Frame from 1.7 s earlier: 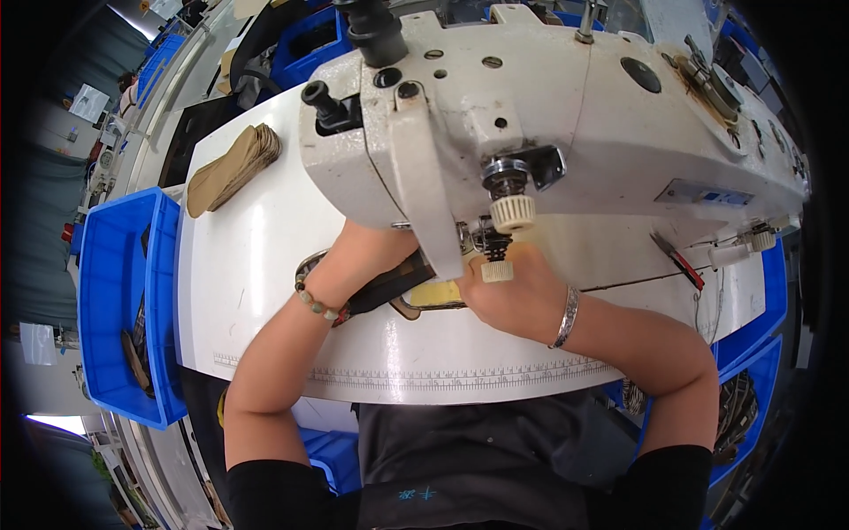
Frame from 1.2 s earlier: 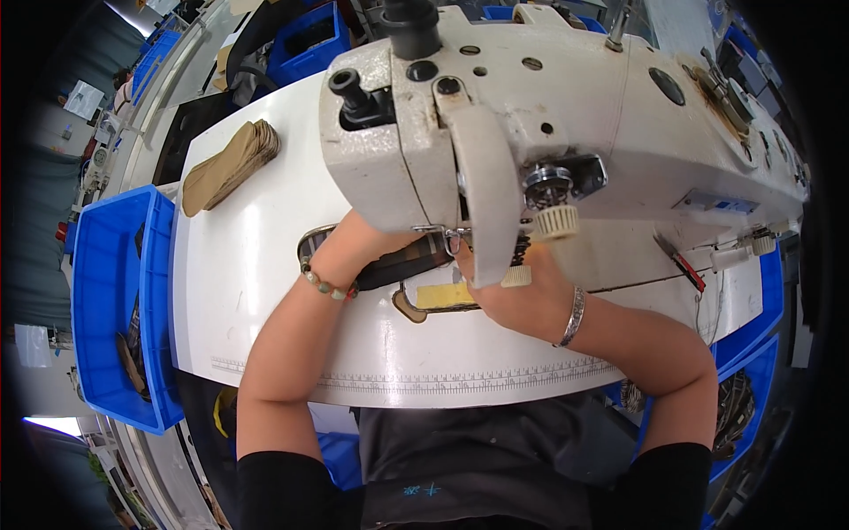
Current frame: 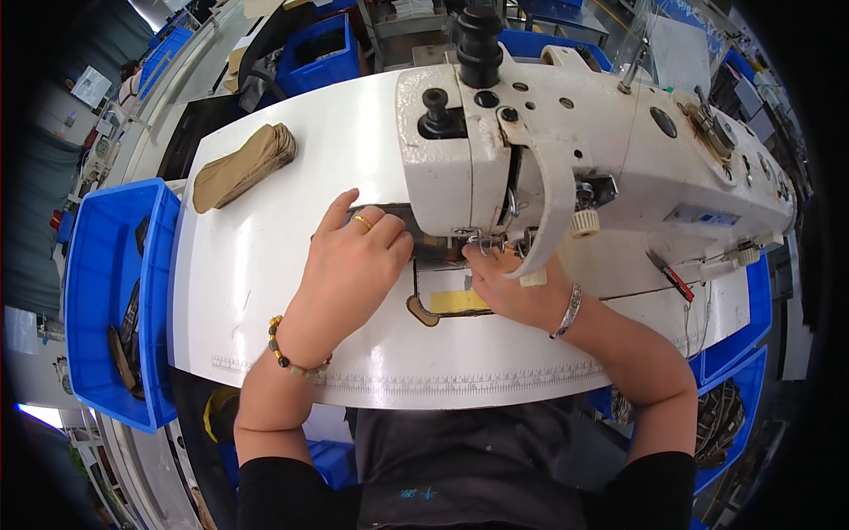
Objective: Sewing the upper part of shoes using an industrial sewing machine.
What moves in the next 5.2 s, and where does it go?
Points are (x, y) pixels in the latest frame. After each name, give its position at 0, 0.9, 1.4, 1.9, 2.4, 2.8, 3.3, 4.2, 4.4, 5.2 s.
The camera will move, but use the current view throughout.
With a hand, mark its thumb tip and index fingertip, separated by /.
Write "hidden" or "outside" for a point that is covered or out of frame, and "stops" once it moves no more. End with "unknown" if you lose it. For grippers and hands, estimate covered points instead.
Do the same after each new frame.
dark striped fabric shoe piece with tan lining: (405, 238) (399, 246) (398, 243) (394, 246) (394, 255) (393, 262) (393, 266) (412, 309) (409, 309) (428, 319)
left hand: (393, 258)/(399, 248) (435, 258)/(435, 237) (444, 257)/(446, 239) (441, 266)/(452, 250) (443, 266)/(448, 249) (439, 260)/(449, 246) (438, 253)/(447, 234) (452, 250)/(452, 223) (453, 247)/(456, 221) (451, 252)/(438, 215)
right hand: (482, 263)/(480, 263) (477, 260)/(481, 260) (489, 262)/(480, 254) (490, 296)/(476, 271) (474, 291)/(467, 276) (478, 297)/(483, 291) (477, 295)/(486, 292) (473, 289)/(461, 269) (477, 293)/(469, 275) (470, 281)/(467, 271)

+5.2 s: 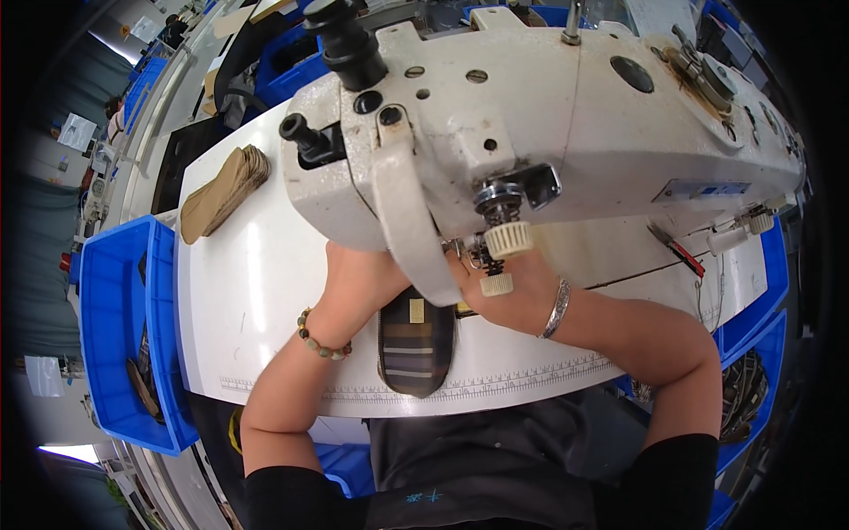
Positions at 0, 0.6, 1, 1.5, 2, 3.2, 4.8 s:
dark striped fabric shoe piece with tan lining: (417, 323) (400, 326) (424, 326) (425, 314) (431, 286) (431, 289) (428, 281)
left hand: (432, 251)/(413, 215) (412, 241)/(400, 230) (405, 305)/(436, 277) (408, 292)/(433, 263) (394, 362)/(428, 302) (417, 307)/(444, 267) (434, 323)/(439, 292)
right hand: (457, 279)/(452, 269) (444, 346)/(442, 326) (458, 354)/(463, 333) (457, 339)/(471, 325) (461, 352)/(470, 336) (463, 335)/(474, 328) (466, 329)/(474, 327)

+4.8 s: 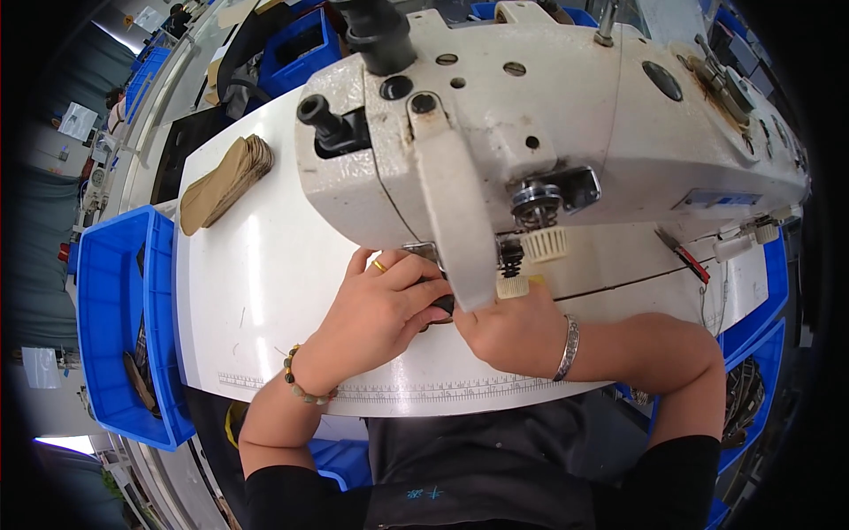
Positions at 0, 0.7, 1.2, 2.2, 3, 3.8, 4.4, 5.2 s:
dark striped fabric shoe piece with tan lining: (435, 276) (445, 276) (435, 256) (435, 255) (431, 267) (431, 259) stops
left hand: (440, 318)/(447, 287) (443, 309)/(455, 284) (436, 274)/(427, 245) (433, 264)/(422, 248) (428, 273)/(435, 252) (437, 256)/(434, 236) (441, 254)/(432, 221) (442, 258)/(444, 241)
right hand: (472, 325)/(481, 324) (476, 327)/(472, 314) (471, 291)/(470, 279) (460, 265)/(464, 259) (475, 303)/(477, 298) (476, 278)/(458, 255) (472, 285)/(457, 266) (476, 275)/(468, 264)

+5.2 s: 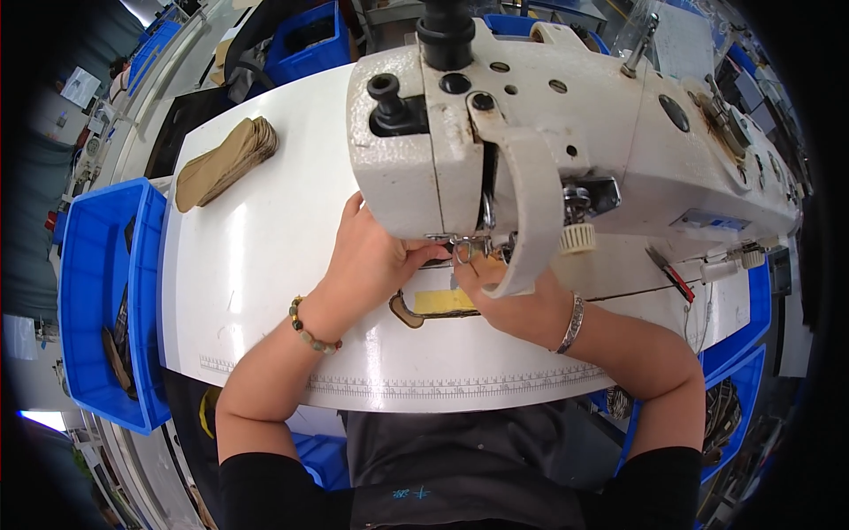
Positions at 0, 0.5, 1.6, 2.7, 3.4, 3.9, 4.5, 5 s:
dark striped fabric shoe piece with tan lining: (432, 260) (432, 261) (431, 260) (372, 245) (378, 268) (386, 262) (390, 272) (386, 286)
left hand: (439, 261)/(442, 244) (436, 257)/(445, 239) (425, 245)/(433, 228) (428, 233)/(419, 225) (440, 238)/(431, 204) (416, 251)/(417, 223) (386, 266)/(409, 258) (416, 285)/(441, 267)
right hand: (470, 280)/(464, 268) (468, 289)/(459, 269) (462, 285)/(450, 266) (469, 302)/(453, 270) (467, 306)/(466, 298) (463, 300)/(470, 297) (455, 311)/(448, 300) (454, 317)/(449, 304)

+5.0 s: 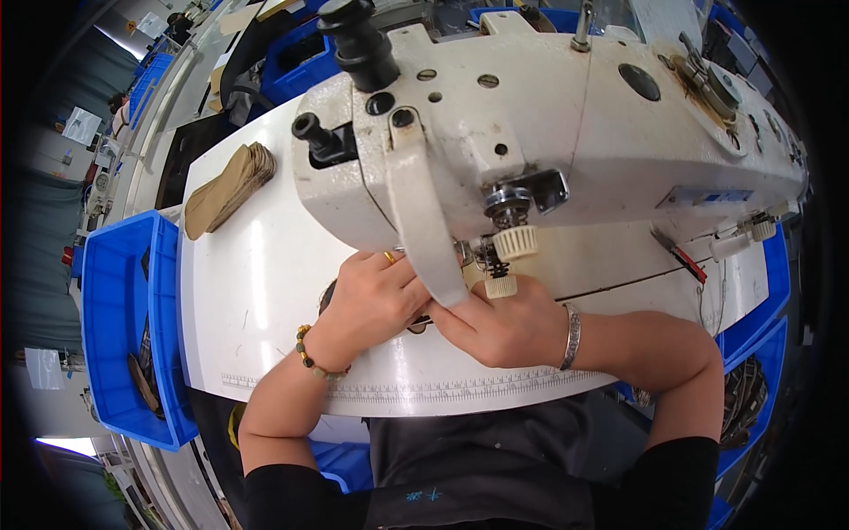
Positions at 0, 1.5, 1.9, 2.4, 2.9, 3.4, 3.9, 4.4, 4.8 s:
dark striped fabric shoe piece with tan lining: (387, 294) (390, 289) (398, 288) (402, 292) (402, 317) (410, 327) (427, 330) (424, 325) (420, 323)
left hand: (419, 291)/(440, 271) (416, 282)/(418, 275) (424, 275)/(425, 262) (429, 275)/(427, 273) (428, 273)/(418, 271) (424, 281)/(420, 270) (433, 281)/(432, 269) (436, 312)/(416, 318) (421, 270)/(405, 275)
right hand: (456, 320)/(449, 307) (458, 314)/(443, 290) (457, 314)/(450, 301) (461, 316)/(459, 306) (470, 305)/(464, 296) (455, 316)/(446, 302) (462, 310)/(463, 304) (471, 305)/(457, 293) (460, 319)/(460, 309)

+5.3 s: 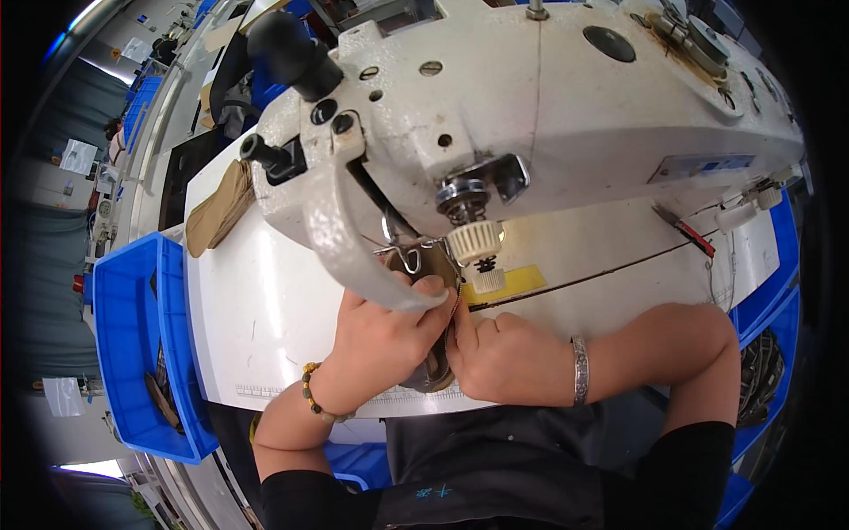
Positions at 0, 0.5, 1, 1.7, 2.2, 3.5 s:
dark striped fabric shoe piece with tan lining: (427, 315) (427, 312) (429, 305) (436, 288) (437, 280) (413, 270)
left hand: (432, 321)/(452, 295) (441, 318)/(459, 294) (434, 321)/(445, 299) (440, 291)/(436, 286) (441, 302)/(446, 291) (426, 316)/(433, 302)
right hand: (475, 351)/(470, 326) (470, 372)/(469, 350) (466, 367)/(472, 346) (478, 340)/(476, 316) (484, 346)/(481, 320) (480, 327)/(466, 303)

